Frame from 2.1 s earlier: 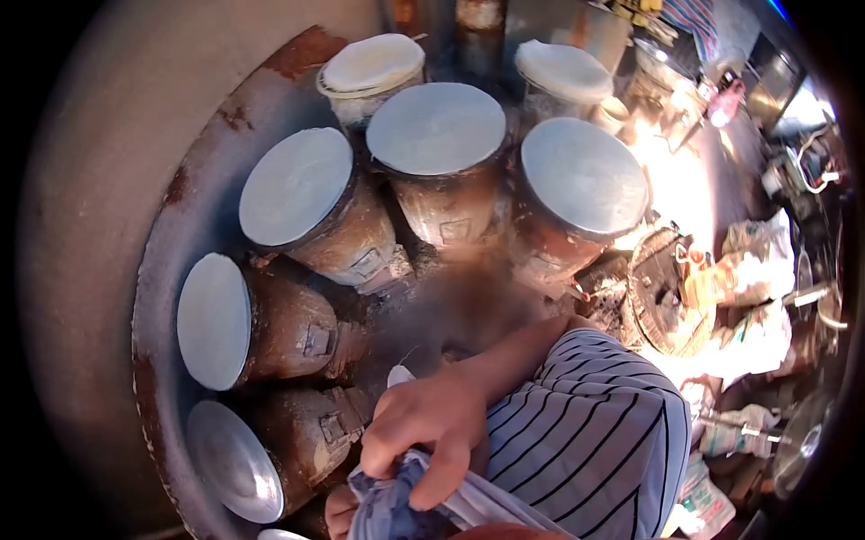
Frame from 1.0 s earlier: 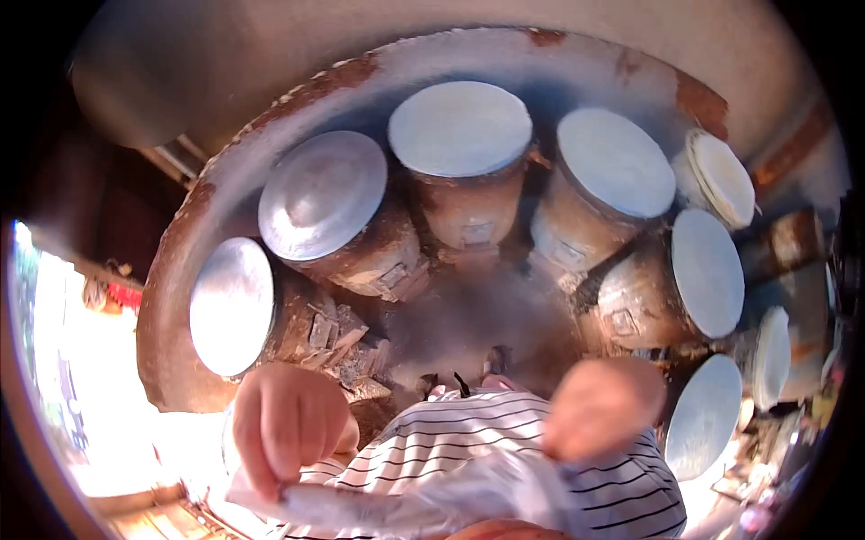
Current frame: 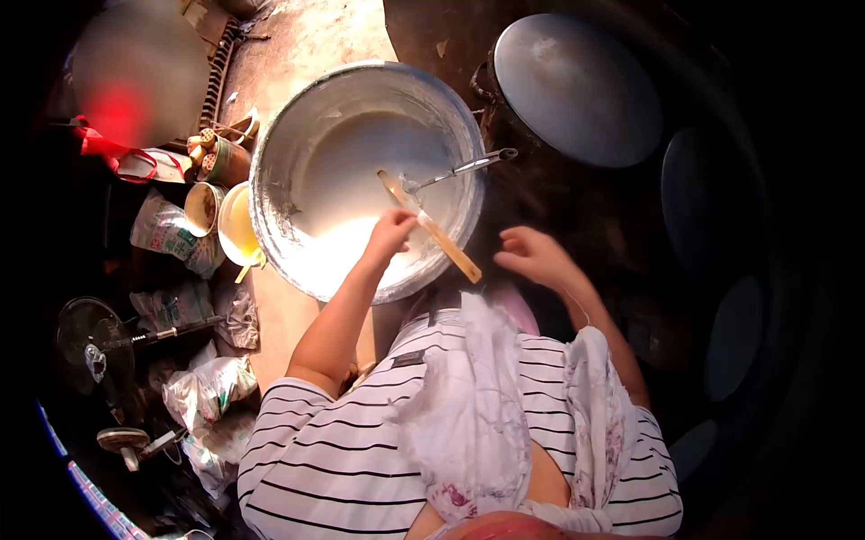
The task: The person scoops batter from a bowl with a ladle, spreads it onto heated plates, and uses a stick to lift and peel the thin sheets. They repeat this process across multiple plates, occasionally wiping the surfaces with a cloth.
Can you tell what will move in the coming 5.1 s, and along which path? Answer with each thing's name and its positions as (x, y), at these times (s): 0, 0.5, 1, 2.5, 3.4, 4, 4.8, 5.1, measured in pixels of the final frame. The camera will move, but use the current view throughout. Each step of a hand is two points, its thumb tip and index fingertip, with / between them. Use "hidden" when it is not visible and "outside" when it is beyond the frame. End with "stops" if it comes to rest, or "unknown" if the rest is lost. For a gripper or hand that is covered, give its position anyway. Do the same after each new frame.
metal ladle: (453, 173) (427, 180) (326, 172) (405, 156) (230, 205) (748, 238) (748, 269) (747, 230)
flat wooden spreading stick: (430, 227) (452, 144) (431, 164) (446, 192) (394, 214) (691, 247) (713, 315) (716, 297)
left hand: (418, 223)/(418, 222) (462, 158)/(444, 173) (345, 191)/(334, 175) (407, 161)/(399, 179) (229, 218)/(224, 260) (726, 214)/(698, 234) (725, 266)/(744, 262) (727, 230)/(741, 225)
right hand: (497, 263)/(497, 250) (507, 165)/(511, 169) (474, 190)/(470, 183) (471, 244)/(468, 232) (451, 273)/(429, 255) (667, 292)/(676, 271) (678, 337)/(687, 332) (684, 314)/(697, 311)

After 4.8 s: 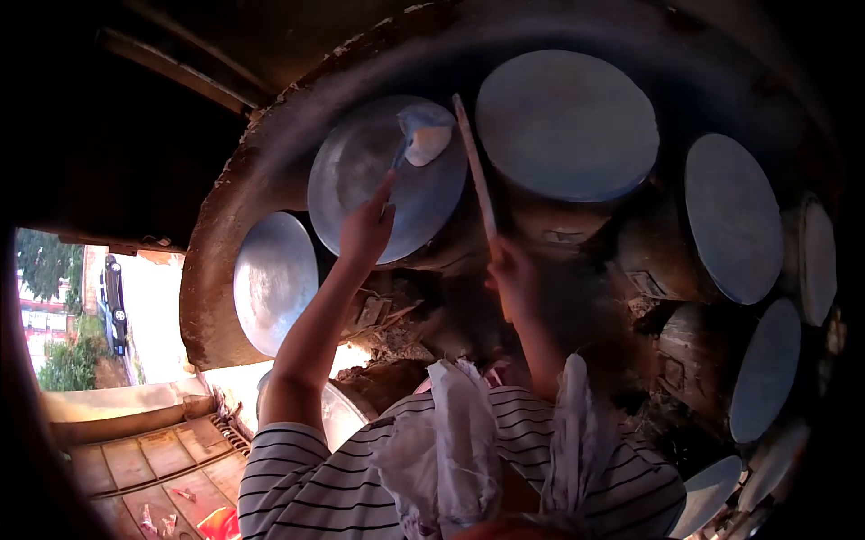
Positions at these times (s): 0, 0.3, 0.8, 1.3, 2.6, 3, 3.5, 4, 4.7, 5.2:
metal ladle: (397, 162) (371, 148) (323, 160) (269, 208) (298, 236) (300, 240) (283, 265) (321, 285) (233, 312) (218, 378)
flat wooden spreading stick: (482, 196) (457, 192) (410, 159) (397, 167) (358, 166) (358, 172) (381, 169) (385, 175) (324, 266) (403, 276)
left hand: (391, 206)/(389, 171) (369, 182)/(368, 154) (329, 186)/(324, 163) (283, 231)/(275, 209) (314, 256)/(302, 241) (312, 260)/(301, 245) (298, 280)/(289, 265) (325, 298)/(321, 287) (246, 337)/(259, 360) (231, 399)/(228, 381)
right hand: (490, 266)/(496, 242) (467, 250)/(465, 231) (436, 213)/(428, 194) (422, 214)/(413, 198) (418, 163)/(401, 163) (418, 160)/(402, 163) (423, 148)/(407, 152) (451, 140)/(428, 143) (354, 290)/(353, 279) (404, 296)/(408, 287)

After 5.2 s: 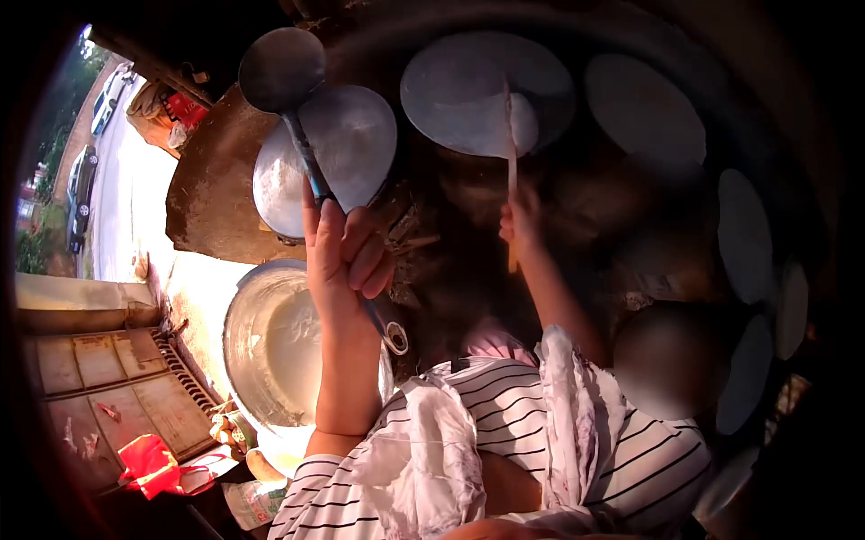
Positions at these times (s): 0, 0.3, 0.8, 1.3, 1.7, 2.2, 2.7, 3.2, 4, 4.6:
metal ladle: (311, 169) (341, 144) (491, 84) (539, 72) (521, 71) (512, 108) (334, 111) (342, 112) (315, 120) (290, 138)
flat wooden spreading stick: (512, 169) (504, 183) (573, 149) (588, 133) (565, 121) (552, 125) (512, 189) (531, 149) (394, 115) (370, 114)
left hand: (319, 206)/(321, 181) (364, 182)/(342, 142) (508, 111)/(484, 81) (542, 88)/(536, 71) (518, 69)/(514, 79) (497, 107)/(490, 123) (324, 108)/(316, 129) (336, 117)/(328, 135) (318, 120)/(315, 124) (300, 142)/(290, 131)
right hand: (509, 188)/(510, 182) (527, 214)/(524, 206) (594, 186)/(585, 182) (604, 174)/(604, 152) (600, 162)/(595, 147) (575, 167)/(576, 146) (537, 238)/(538, 217) (552, 187)/(553, 165) (411, 161)/(405, 145) (389, 153)/(380, 140)

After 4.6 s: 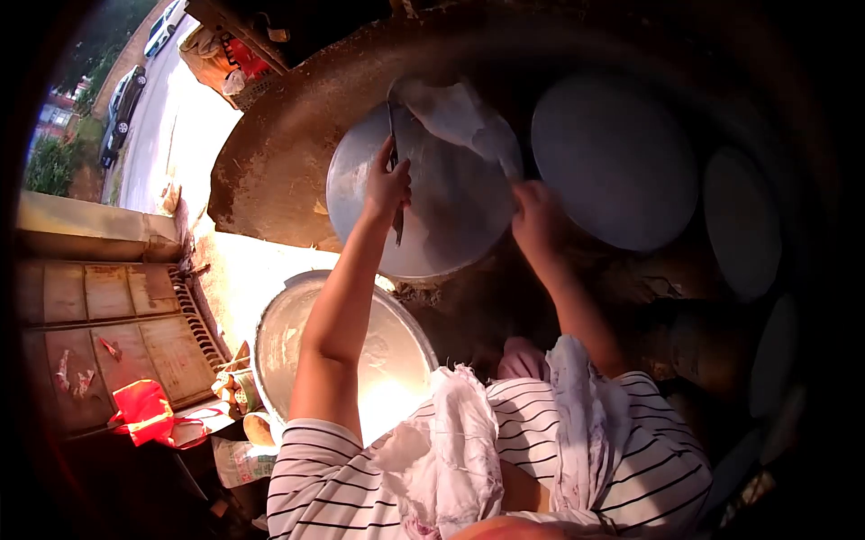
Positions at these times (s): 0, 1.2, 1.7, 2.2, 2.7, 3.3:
metal ladle: (393, 151) (335, 198) (336, 240) (319, 248) (308, 254) (310, 271)
flat wooden spreading stick: (503, 155) (471, 155) (417, 149) (403, 163) (401, 192) (382, 178)
left hand: (407, 163)/(393, 140) (356, 203)/(331, 187) (360, 244)/(329, 235) (339, 253)/(313, 244) (331, 254)/(300, 248) (331, 276)/(300, 270)
right hand: (515, 211)/(508, 193) (504, 194)/(491, 182) (460, 170)/(445, 164) (465, 168)/(451, 167) (459, 177)/(445, 178) (454, 162)/(437, 162)

